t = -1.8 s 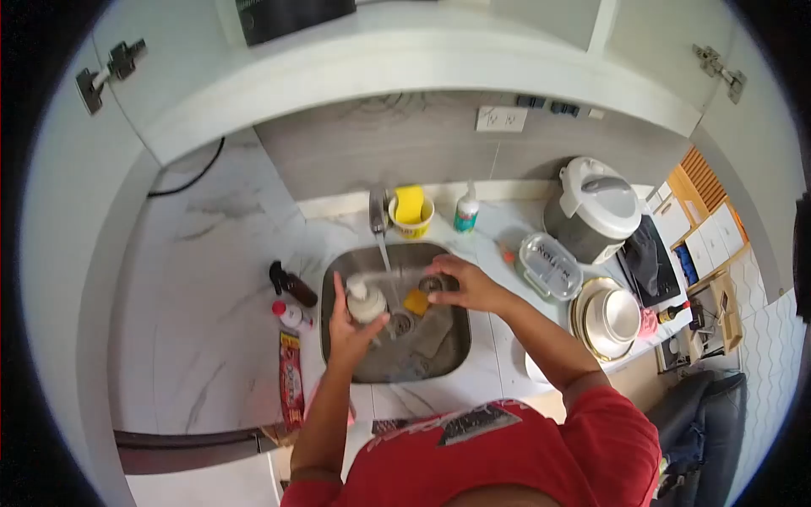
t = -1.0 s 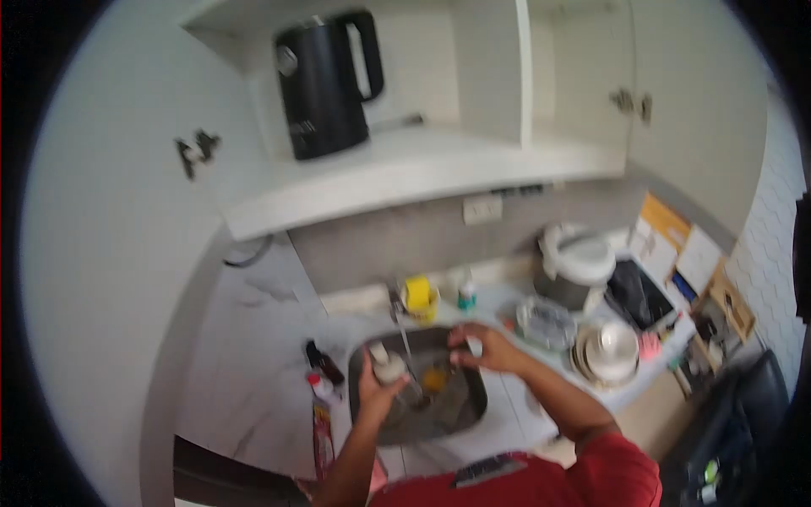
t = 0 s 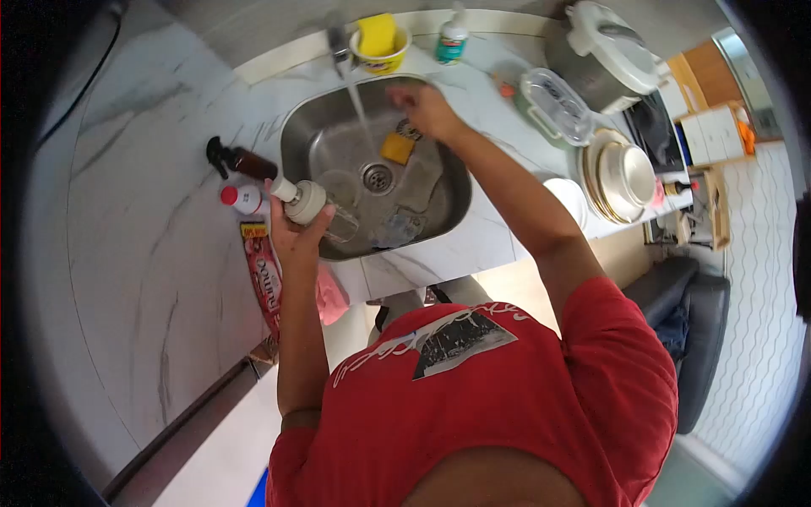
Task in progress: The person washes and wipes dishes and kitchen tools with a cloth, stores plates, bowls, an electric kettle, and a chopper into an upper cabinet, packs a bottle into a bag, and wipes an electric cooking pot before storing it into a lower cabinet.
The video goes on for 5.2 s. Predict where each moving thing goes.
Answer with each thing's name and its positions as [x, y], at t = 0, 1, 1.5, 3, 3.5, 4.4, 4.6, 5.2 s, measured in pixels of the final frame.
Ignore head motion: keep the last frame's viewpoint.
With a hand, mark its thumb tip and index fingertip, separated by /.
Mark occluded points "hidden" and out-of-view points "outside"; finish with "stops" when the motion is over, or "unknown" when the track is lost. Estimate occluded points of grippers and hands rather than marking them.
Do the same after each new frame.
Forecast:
glass jar with cream lid: [317, 209] [435, 166] [549, 163] hidden [683, 124] hidden hidden hidden
pink cloth: [658, 194] [665, 194] [668, 193] [575, 121] [553, 120] [512, 149] stops
left hand: [329, 209]/[277, 179] [452, 177]/[407, 124] [557, 161]/[532, 129] [655, 191]/[654, 145] [696, 183]/[627, 54] unknown
right hand: [397, 106]/[391, 95] [675, 172]/[676, 163] [673, 189]/[672, 184] [668, 204]/[685, 191] [626, 173]/[632, 156] unknown

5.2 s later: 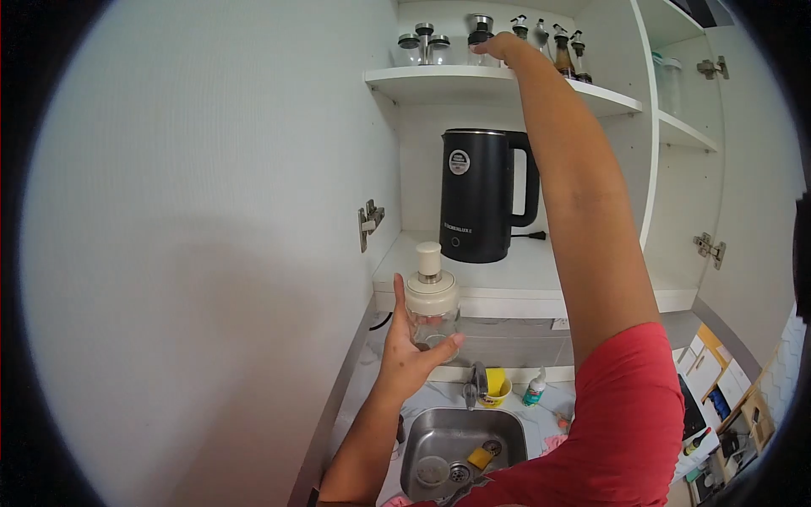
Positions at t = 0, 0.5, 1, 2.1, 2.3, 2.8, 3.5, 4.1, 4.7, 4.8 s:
glass jar with cream lid: [432, 308] [456, 269] [537, 56] hidden hidden hidden hidden hidden hidden hidden
pink cloth: [554, 445] [554, 445] [554, 445] [554, 445] [554, 445] [547, 461] [475, 455] [483, 462] [491, 469] [494, 471]
left hand: [462, 338]/[398, 280] [483, 299]/[420, 245] [557, 148]/[467, 82] unknown
right hand: [466, 52]/[487, 47] [467, 28]/[489, 34] [524, 50]/[526, 47] unknown

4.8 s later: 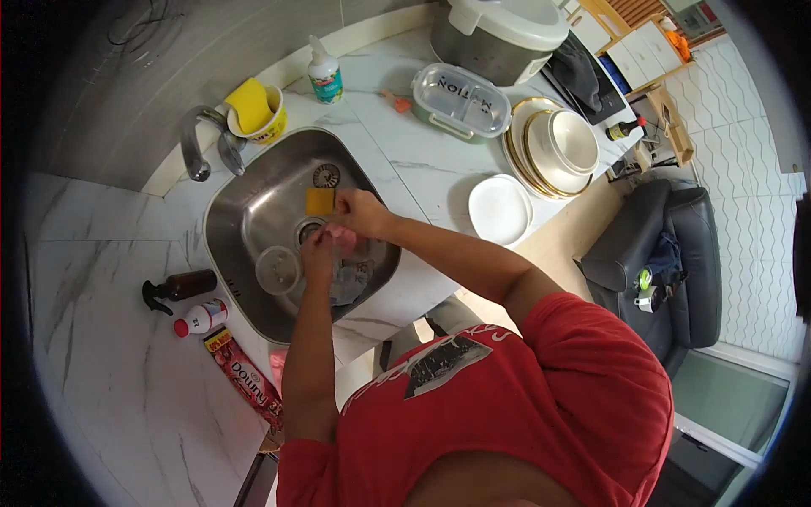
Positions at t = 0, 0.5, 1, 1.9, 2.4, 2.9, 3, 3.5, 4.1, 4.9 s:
pink cloth: [340, 236] [311, 225] [288, 211] [295, 201] [292, 206] [279, 223] [285, 207] [285, 205] [291, 208] [293, 209]
left hand: [329, 231]/[336, 228] [278, 222]/[291, 209] [291, 188]/[305, 179] [299, 192]/[311, 191] [272, 197]/[278, 188] [294, 200]/[299, 192] [288, 197]/[295, 191] [281, 187]/[291, 183] [288, 194]/[292, 196] [280, 197]/[291, 201]
right hand: [332, 219]/[343, 214] [296, 228]/[308, 229] [274, 211]/[281, 211] [283, 203]/[291, 207] [292, 192]/[296, 197] [259, 216]/[269, 220] [269, 198]/[280, 200] [272, 189]/[279, 189] [269, 198]/[276, 200] [267, 188]/[272, 187]

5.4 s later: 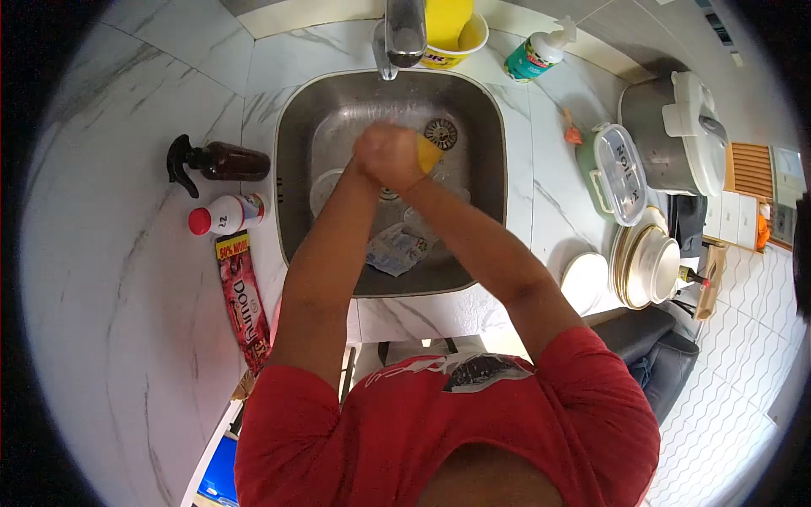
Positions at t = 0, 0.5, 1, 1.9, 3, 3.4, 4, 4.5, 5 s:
pink cloth: [404, 150] [399, 147] [407, 144] [389, 114] [387, 108] [380, 137] [372, 129] [379, 131] [395, 129]
left hand: [394, 122]/[402, 124] [397, 121]/[397, 108] [412, 112]/[401, 105] [404, 98]/[398, 84] [388, 102]/[397, 107] [386, 113]/[389, 113] [382, 118]/[399, 122] [381, 115]/[399, 122] [379, 102]/[397, 101]
right hand: [370, 131]/[376, 129] [385, 78]/[380, 86] [387, 62]/[385, 75] [339, 106]/[356, 100] [375, 110]/[380, 110] [394, 96]/[370, 107] [360, 134]/[368, 127] [378, 123]/[385, 128] [417, 111]/[381, 121]

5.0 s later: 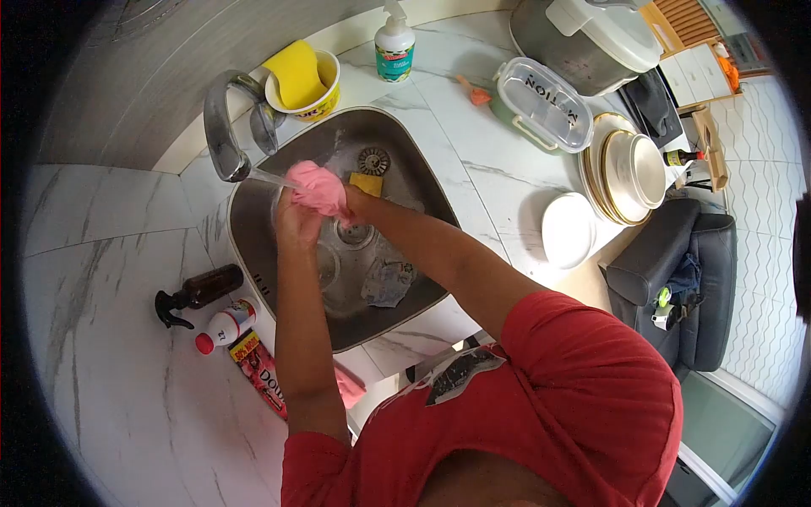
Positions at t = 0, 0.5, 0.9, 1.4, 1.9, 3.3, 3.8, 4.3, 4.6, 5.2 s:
pink cloth: [318, 189] [315, 203] [308, 205] [318, 205] [315, 195] [309, 220] [325, 206] [306, 207] [307, 204] [331, 206]
left hand: [290, 177]/[305, 166] [309, 182]/[326, 176] [311, 179]/[330, 174] [296, 189]/[306, 181] [314, 176]/[333, 172] [312, 176]/[330, 165] [283, 191]/[299, 182] [298, 193]/[317, 186] [308, 178]/[325, 171] [317, 181]/[326, 177]
right hand: [327, 164]/[305, 188] [283, 227]/[295, 219] [299, 203]/[306, 196] [308, 177]/[306, 191] [308, 193]/[315, 196] [296, 227]/[305, 219] [327, 191]/[328, 202] [299, 207]/[307, 197] [297, 214]/[305, 209] [302, 177]/[312, 184]

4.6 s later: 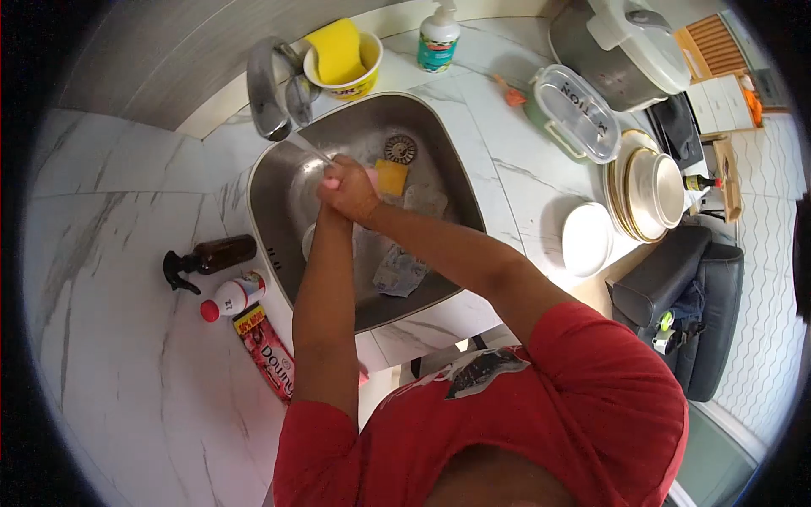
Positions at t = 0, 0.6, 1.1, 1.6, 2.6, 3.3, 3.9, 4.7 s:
pink cloth: [332, 183] [355, 188] [350, 175] [351, 169] [361, 234] [421, 202] [491, 169] [449, 42]
white pump bottle with teal label: [438, 41] [438, 41] [438, 41] [438, 41] [438, 41] [438, 41] [438, 41] outside
left hand: [336, 157]/[353, 152] [344, 161]/[353, 159] [350, 185]/[329, 158] [346, 172]/[339, 146] [344, 201]/[338, 166] [353, 207]/[353, 188] [384, 194]/[364, 182] [449, 15]/outside
right hand: [322, 190]/[331, 187] [330, 155]/[339, 163] [337, 171]/[339, 168] [364, 150]/[360, 156] [349, 252]/[344, 250] [387, 249]/[386, 243] [492, 186]/[495, 143] [431, 72]/[420, 44]

